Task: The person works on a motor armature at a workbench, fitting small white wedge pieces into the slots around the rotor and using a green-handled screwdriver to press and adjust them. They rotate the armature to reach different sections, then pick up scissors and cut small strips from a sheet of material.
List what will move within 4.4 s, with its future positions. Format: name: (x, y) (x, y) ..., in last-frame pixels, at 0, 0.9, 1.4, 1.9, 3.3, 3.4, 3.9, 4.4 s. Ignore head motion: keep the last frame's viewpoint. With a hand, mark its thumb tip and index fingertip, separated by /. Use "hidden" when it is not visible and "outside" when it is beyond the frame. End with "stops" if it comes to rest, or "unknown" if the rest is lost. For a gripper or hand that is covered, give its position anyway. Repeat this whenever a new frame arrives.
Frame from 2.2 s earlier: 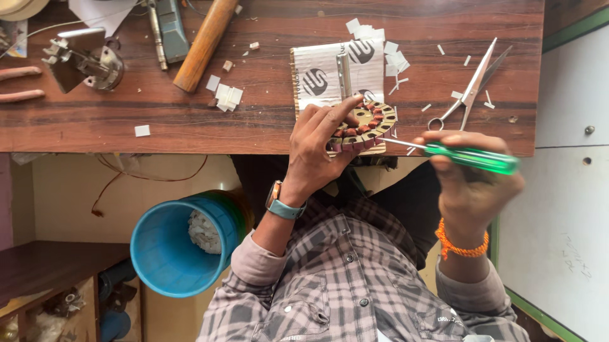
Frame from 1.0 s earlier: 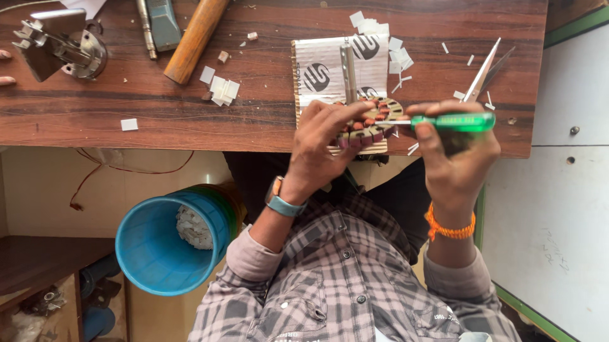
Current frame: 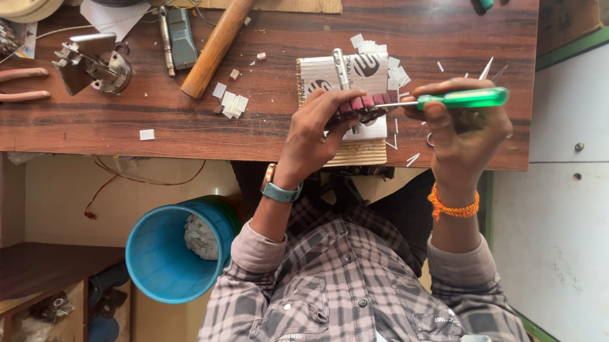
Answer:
green-handled screwdriver: (442, 101) (425, 106) (404, 110) (420, 106) (438, 58) stops
left hand: (356, 121)/(362, 89) (358, 134)/(366, 96) (367, 120)/(374, 94) (373, 113)/(378, 90) (361, 122)/(365, 94) (360, 126)/(364, 94) (350, 127)/(360, 94) (344, 110)/(351, 64)
right hand: (432, 102)/(443, 87) (407, 111)/(421, 94) (383, 110)/(404, 103) (398, 102)/(413, 90) (453, 29)/(459, 25) (441, 44)/(440, 33) (361, 124)/(356, 101) (354, 108)/(347, 75)

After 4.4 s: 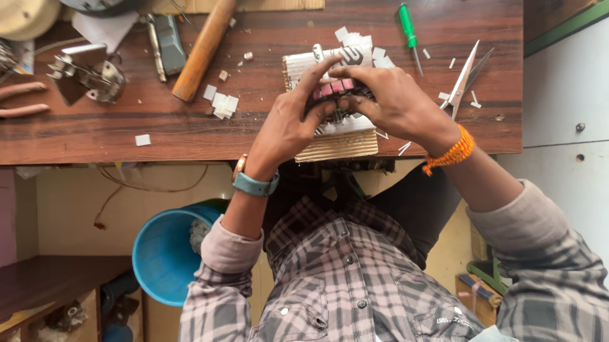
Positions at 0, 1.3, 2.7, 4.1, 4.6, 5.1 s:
steel scissors: (458, 93) (458, 93) (466, 126) (420, 133) (369, 183) (359, 188)
small white insulation piece: hidden (215, 97) (312, 168) hidden (343, 161) (341, 165)
left hand: (332, 102)/(335, 56) (231, 109)/(230, 98) (310, 171)/(308, 161) (347, 173)/(352, 168) (338, 158)/(340, 153) (338, 158)/(338, 158)
right hand: (343, 100)/(334, 68) (446, 148)/(444, 142) (461, 167)/(487, 134) (351, 172)/(358, 160) (365, 240)/(346, 209) (368, 248)/(352, 218)

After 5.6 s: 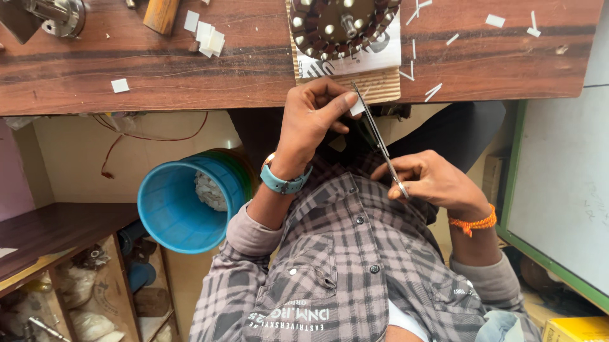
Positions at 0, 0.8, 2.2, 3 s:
steel scissors: (381, 143) (411, 104) (417, 58) (379, 148)
left hand: (352, 96)/(353, 97) (383, 155)/(398, 115) (361, 115)/(369, 107) (359, 98)/(363, 82)
right hand: (389, 196)/(377, 179) (387, 149)/(382, 131) (365, 101)/(373, 79) (372, 203)/(354, 163)

